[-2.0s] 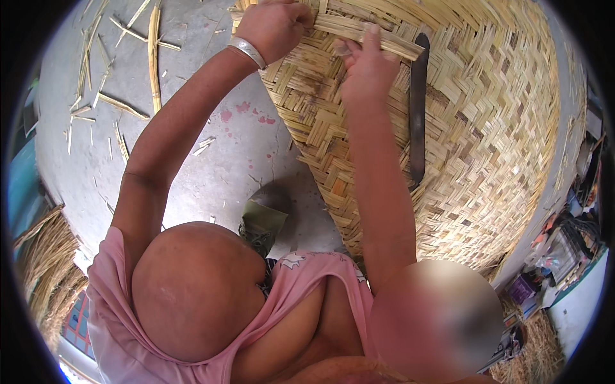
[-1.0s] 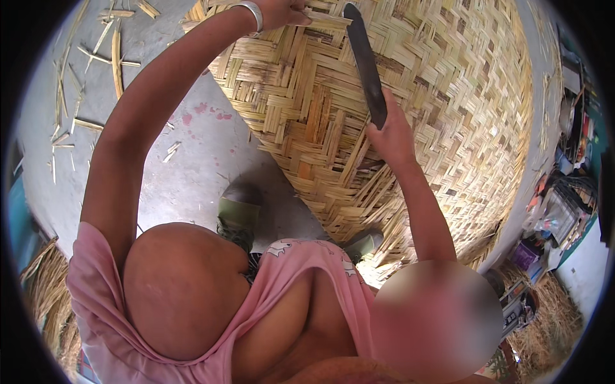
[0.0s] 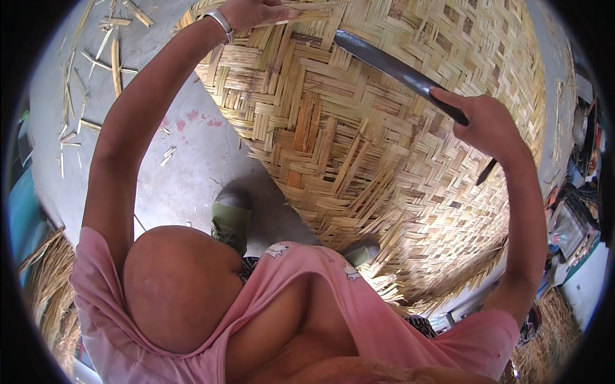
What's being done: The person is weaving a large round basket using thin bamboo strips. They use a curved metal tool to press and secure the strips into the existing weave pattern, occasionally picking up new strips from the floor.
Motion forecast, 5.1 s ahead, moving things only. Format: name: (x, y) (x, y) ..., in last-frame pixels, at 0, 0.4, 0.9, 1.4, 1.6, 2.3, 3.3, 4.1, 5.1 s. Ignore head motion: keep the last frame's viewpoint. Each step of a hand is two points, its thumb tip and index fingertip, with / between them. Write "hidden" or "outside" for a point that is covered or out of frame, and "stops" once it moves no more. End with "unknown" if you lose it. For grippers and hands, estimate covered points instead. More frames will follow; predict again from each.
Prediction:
curved metal weaving knife: (408, 77) (398, 64) (397, 57) (382, 56) (379, 55) (381, 51) (377, 41) (374, 40) (386, 44)
short flat bamboo strip: (306, 12) (306, 12) (298, 13) (299, 10) (298, 10) (301, 9) (300, 10) (302, 15) (287, 13)
left hand: (292, 14)/(280, 17) (289, 24)/(281, 22) (285, 25)/(273, 20) (292, 20)/(272, 11) (291, 21)/(274, 16) (292, 21)/(277, 18) (285, 23)/(276, 16) (288, 21)/(283, 19) (270, 19)/(258, 23)
right hand: (463, 127)/(434, 90) (447, 103)/(417, 71) (453, 97)/(421, 66) (430, 94)/(403, 64) (428, 92)/(401, 63) (433, 85)/(403, 59) (430, 65)/(395, 43) (424, 64)/(388, 42) (244, 63)/(280, 21)

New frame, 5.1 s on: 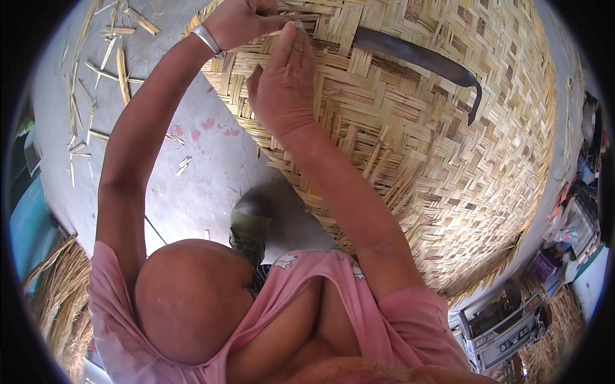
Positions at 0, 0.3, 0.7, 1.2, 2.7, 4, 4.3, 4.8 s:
curved metal weaving knife: (404, 50) (404, 50) (404, 50) (404, 50) (404, 50) (407, 52) (457, 94) (357, 33)
left hand: (285, 23)/(272, 27) (292, 23)/(279, 26) (292, 24)/(277, 26) (285, 27)/(269, 28) (296, 7)/outside (313, 13)/outside (309, 4)/outside (267, 46)/(264, 19)
right hand: (259, 70)/(297, 26) (263, 68)/(301, 26) (278, 48)/(276, 50) (300, 34)/(291, 37) (301, 34)/(297, 36) (459, 83)/(444, 55) (470, 143)/(479, 105) (370, 72)/(369, 24)

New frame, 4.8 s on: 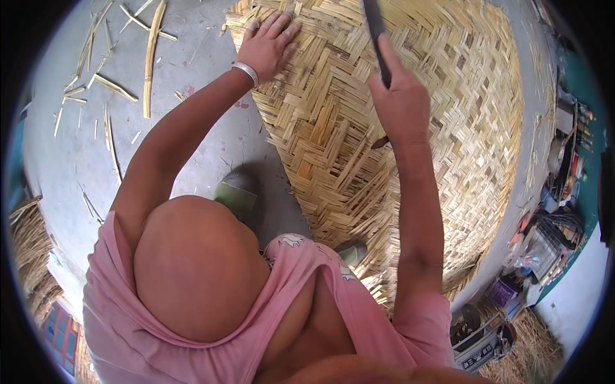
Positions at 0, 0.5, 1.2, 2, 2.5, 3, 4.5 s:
curved metal weaving knife: (379, 46) (344, 65) (340, 101) (336, 109) (360, 116) (372, 132) (366, 140)
narrow split bamboo strip: (116, 87) (116, 87) (116, 87) (130, 85) (210, 86) (308, 95) (342, 126)
left hand: (295, 42)/(300, 20) (297, 41)/(302, 21) (164, 77)/(150, 69) (135, 86)/(138, 82) (216, 87)/(217, 82) (304, 81)/(308, 73) (347, 112)/(342, 109)
right hand: (379, 76)/(386, 43) (360, 101)/(359, 69) (341, 151)/(349, 118) (330, 158)/(342, 128) (338, 160)/(360, 137) (347, 161)/(370, 146) (346, 162)/(367, 144)

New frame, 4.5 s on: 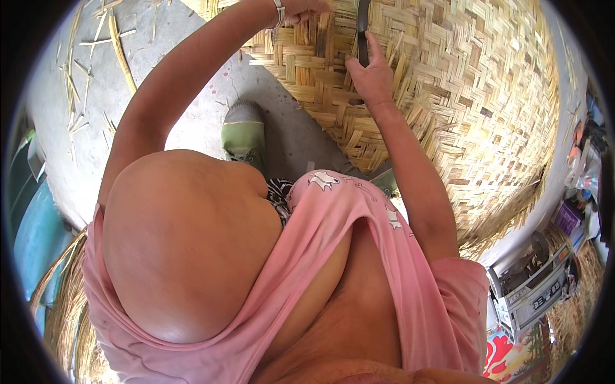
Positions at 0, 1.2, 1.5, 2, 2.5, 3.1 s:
curved metal weaving knife: (362, 29) (354, 64) (353, 64) (345, 60) (347, 49) (356, 49)
narrow split bamboo strip: (324, 21) (320, 4) (321, 4) (322, 19) (325, 15) (325, 15)
left hand: (327, 10)/(322, 11) (325, 12)/(315, 19) (322, 4)/(314, 20) (325, 13)/(317, 23) (330, 5)/(320, 19) (329, 22)/(310, 20)
right hand: (349, 58)/(368, 35) (366, 114)/(369, 84) (366, 119)/(369, 90) (344, 97)/(352, 71) (351, 88)/(356, 63) (366, 98)/(371, 70)

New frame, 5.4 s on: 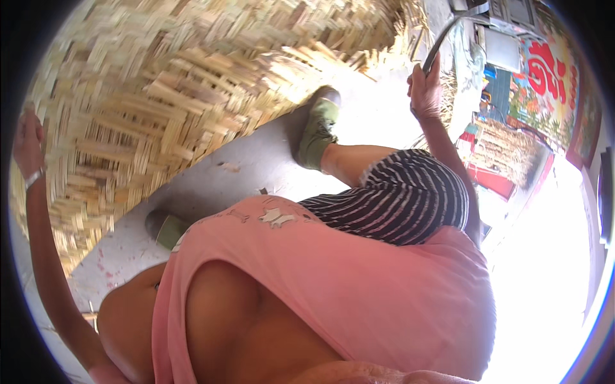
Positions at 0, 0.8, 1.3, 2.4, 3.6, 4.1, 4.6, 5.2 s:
curved metal weaving knife: (434, 50) (348, 36) (351, 45) (352, 41) (354, 39) (198, 104) (138, 137) (121, 150)
right hand: (414, 66)/(432, 50) (332, 63)/(349, 54) (340, 82)/(342, 75) (330, 76)/(334, 65) (342, 31)/(339, 39) (264, 106)/(234, 95) (172, 134)/(152, 124) (146, 152)/(131, 140)

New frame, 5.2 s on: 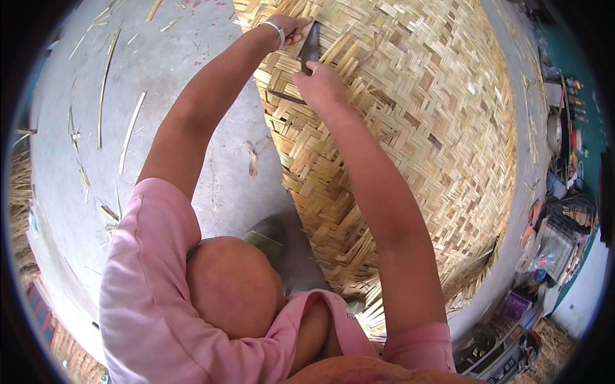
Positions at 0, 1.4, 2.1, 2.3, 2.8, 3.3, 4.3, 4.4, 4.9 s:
curved metal weaving knife: (309, 54) (314, 76) (346, 144) (348, 147) (334, 152) (333, 151) (324, 128) (326, 130) (320, 125)
left hand: (314, 20)/(302, 29) (303, 36)/(296, 31) (332, 57)/(329, 59) (323, 62)/(325, 65) (308, 60)/(313, 59) (303, 57)/(297, 53) (282, 103)/(268, 96) (280, 102)/(268, 95) (302, 60)/(297, 55)
right hand: (298, 75)/(311, 65) (304, 114)/(314, 98) (333, 210)/(344, 180) (333, 212)/(343, 183) (322, 216)/(332, 183) (319, 211)/(329, 180) (317, 164)/(323, 144) (319, 167)/(324, 149) (314, 166)/(321, 144)

